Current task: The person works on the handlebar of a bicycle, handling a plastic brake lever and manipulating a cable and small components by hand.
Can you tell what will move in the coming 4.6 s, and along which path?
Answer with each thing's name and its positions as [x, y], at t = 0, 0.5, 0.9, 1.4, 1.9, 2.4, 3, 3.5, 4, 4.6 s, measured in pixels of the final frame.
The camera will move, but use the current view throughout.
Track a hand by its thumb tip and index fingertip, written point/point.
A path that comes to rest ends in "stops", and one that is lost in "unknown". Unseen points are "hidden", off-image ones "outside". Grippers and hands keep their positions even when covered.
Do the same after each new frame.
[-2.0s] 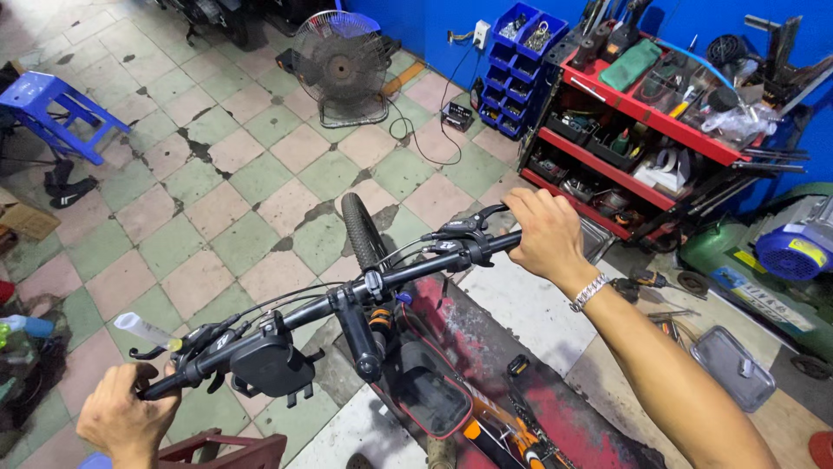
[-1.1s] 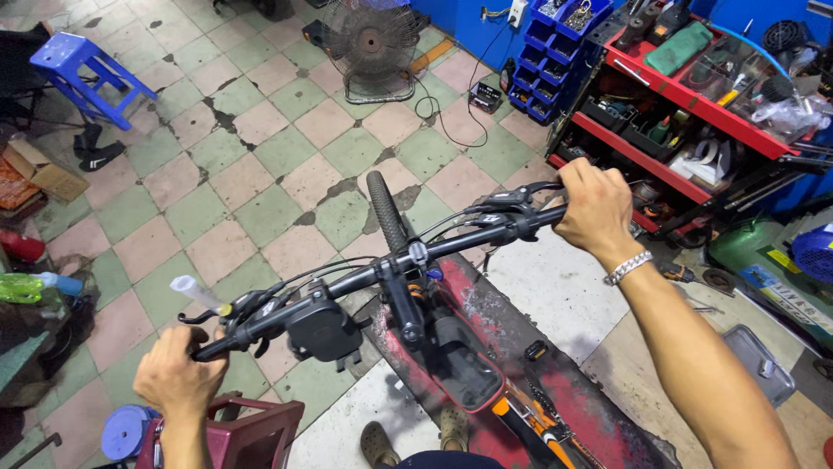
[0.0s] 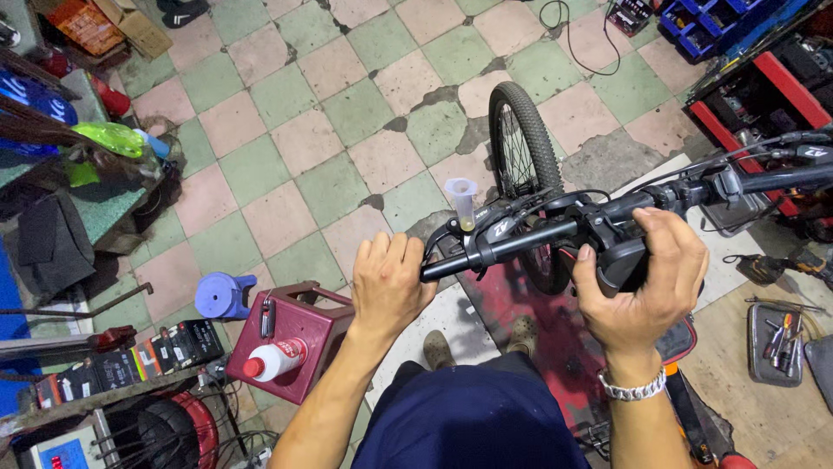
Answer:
orange and black bicycle: [651, 234] [661, 227] [647, 220] [646, 219] [641, 221] [637, 228] [601, 231] [603, 225] stops
black brake lever: [437, 234] [438, 231] [439, 227] [439, 225] [439, 227] [444, 217] [421, 242] [417, 223] [418, 224] [418, 241]
left hand: [431, 267]/[417, 255] [443, 264]/[422, 245] [444, 256]/[423, 236] [439, 254]/[420, 238] [433, 257]/[418, 243] [442, 272]/[433, 217] [322, 245]/[318, 219] [338, 240]/[333, 217] [345, 238]/[340, 217] [350, 238]/[344, 219]
right hand: [588, 247]/[639, 220] [596, 239]/[648, 209] [595, 236]/[645, 205] [592, 235]/[641, 205] [593, 235]/[640, 207] [426, 334]/[431, 284] [403, 284]/[405, 239] [404, 282]/[395, 222] [409, 282]/[400, 224] [405, 281]/[395, 234]

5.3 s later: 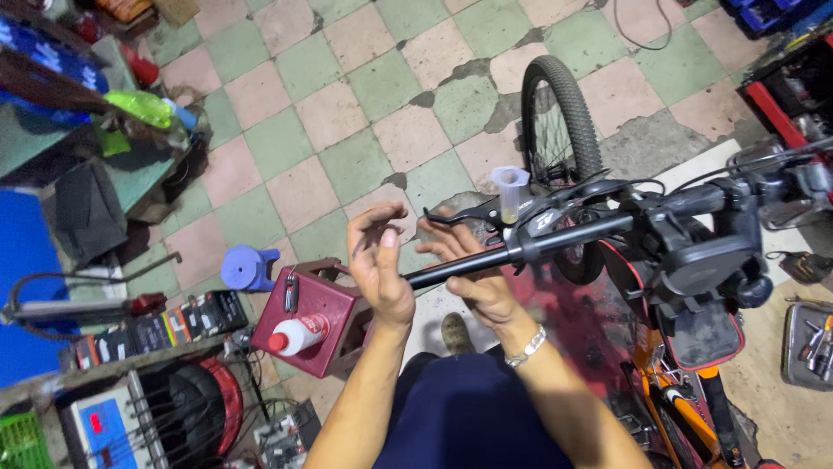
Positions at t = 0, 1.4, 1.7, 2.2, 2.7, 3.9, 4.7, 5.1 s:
orange and black bicycle: [692, 237] [653, 264] stops
black brake lever: [456, 216] [460, 250] [446, 247] [457, 257] [447, 250] [459, 254] [461, 251] [443, 242]
left hand: [390, 236]/[386, 213] [402, 324]/[397, 322] [401, 327]/[393, 325] [403, 328]/[395, 326] stops
right hand: [446, 287]/[436, 212] [454, 269]/[444, 258] [451, 267]/[435, 245] [449, 262]/[442, 270] [450, 263]/[427, 250] [456, 261]/[428, 270] [460, 260]/[433, 268] [460, 261]/[429, 231]

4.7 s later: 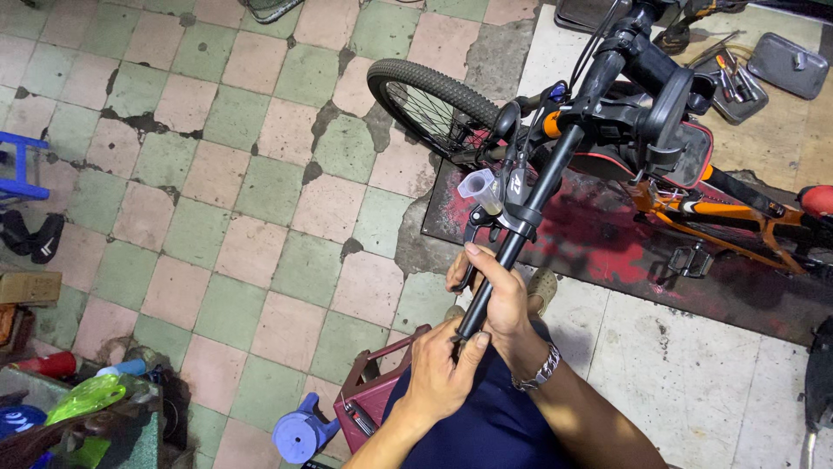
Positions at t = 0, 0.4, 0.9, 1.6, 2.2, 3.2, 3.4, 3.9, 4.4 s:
orange and black bicycle: [614, 109] [617, 113] [619, 112] [623, 113] [626, 114] outside outside outside outside
black brake lever: [469, 238] [451, 244] [470, 239] [471, 239] [452, 242] outside outside outside outside
left hand: [485, 335]/[480, 333] [485, 336]/[477, 338] [487, 335]/[480, 336] [487, 335]/[480, 338] [482, 332]/[471, 337] [382, 15]/[379, 57] outside/[379, 16] outside/[378, 8] outside/[384, 17]
right hand: [475, 245]/[460, 272] [479, 245]/[430, 246] [479, 246]/[459, 266] [479, 249]/[463, 273] [481, 244]/[433, 244] outside outside outside outside

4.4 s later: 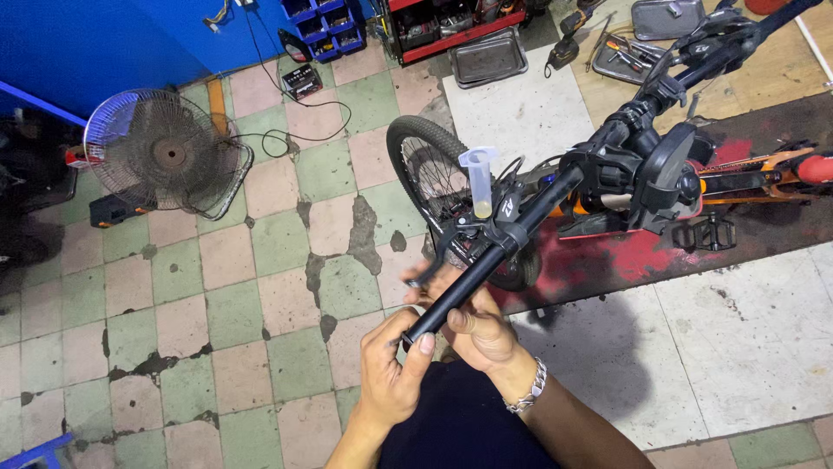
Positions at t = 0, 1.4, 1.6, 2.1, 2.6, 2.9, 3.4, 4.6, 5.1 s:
orange and black bicycle: [625, 172] [615, 214] [621, 215] [638, 181] [635, 244] [662, 296] [699, 382] [800, 381] [798, 381]
black brake lever: [437, 258] [429, 275] [439, 281] [452, 298] [520, 412] [544, 461] outside outside outside
left hand: [432, 337]/[423, 342] [428, 346]/[430, 343] [429, 350]/[428, 353] [444, 368]/[449, 374] outside outside outside outside outside
right hand: [452, 319]/[424, 268] [454, 337]/[407, 277] [453, 332]/[424, 293] [466, 353]/[435, 315] outside/[504, 430] outside/[523, 468] outside outside outside

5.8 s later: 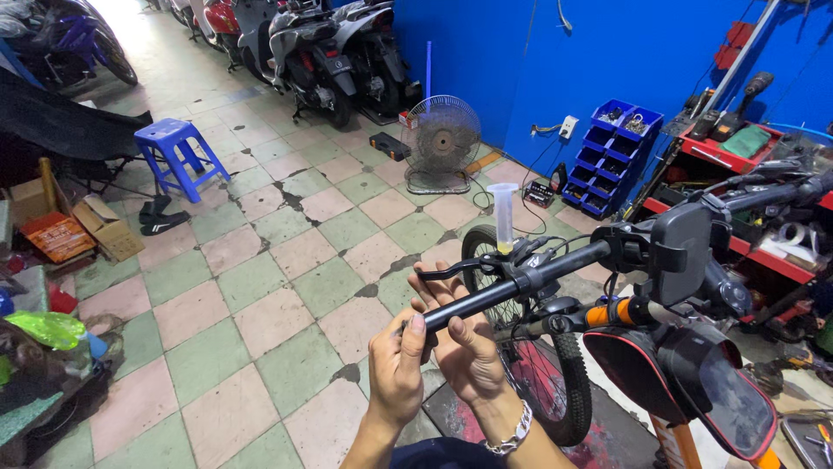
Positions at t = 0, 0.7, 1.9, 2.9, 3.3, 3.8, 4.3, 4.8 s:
orange and black bicycle: [664, 287] [665, 250] [639, 194] [627, 194] stops
black brake lever: [453, 270] [456, 265] [460, 222] [457, 227] [458, 229] [461, 228] [456, 211] [462, 231]
left hand: [415, 319]/[432, 337] [437, 315]/[426, 305] [475, 278]/[428, 212] [465, 261]/[432, 227] [463, 259]/[429, 221] [460, 253]/[432, 224] [474, 252]/[412, 188] [465, 263]/[437, 236]
right hand: [450, 323]/[437, 263] [460, 310]/[446, 268] [469, 272]/[441, 296] [464, 274]/[441, 297] [466, 270]/[441, 295] [465, 269]/[441, 298] [467, 269]/[438, 293] [466, 268]/[444, 300]

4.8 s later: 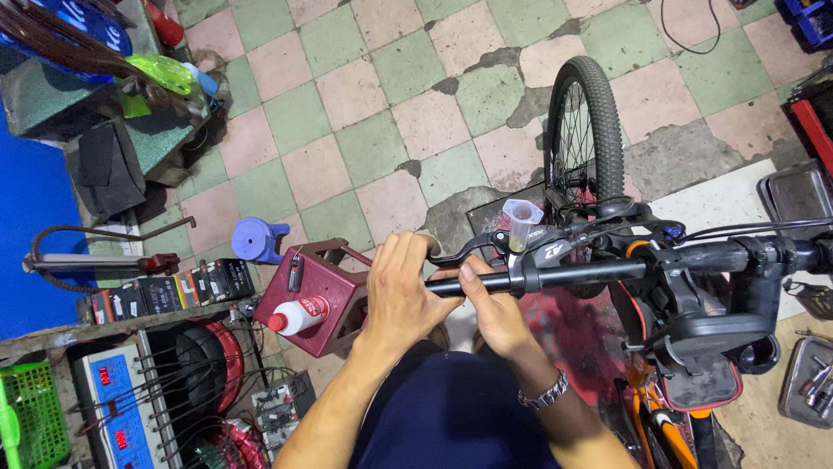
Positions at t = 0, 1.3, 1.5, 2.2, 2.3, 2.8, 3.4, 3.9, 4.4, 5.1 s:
orange and black bicycle: [703, 281] [705, 288] [704, 291] [702, 299] [703, 300] [707, 301] [703, 300] [705, 301] [711, 319] [658, 371]
black brake lever: [466, 248] [462, 234] [467, 250] [459, 247] [458, 255] [464, 253] [461, 249] [462, 255] [464, 255] [457, 272]
left hand: [457, 278]/[433, 250] [471, 278]/[425, 206] [464, 282]/[436, 249] [461, 287]/[429, 224] [461, 283]/[431, 238] [465, 283]/[432, 235] [460, 284]/[428, 227] [459, 284]/[431, 248] [468, 293]/[431, 253] [389, 278]/[400, 257]
right hand: [465, 268]/[441, 278] [464, 271]/[439, 266] [466, 272]/[440, 277] [465, 274]/[440, 268] [467, 275]/[443, 270] [466, 273]/[444, 276] [465, 273]/[440, 270] [464, 273]/[439, 274] [456, 302]/[451, 247] [438, 325]/[441, 252]

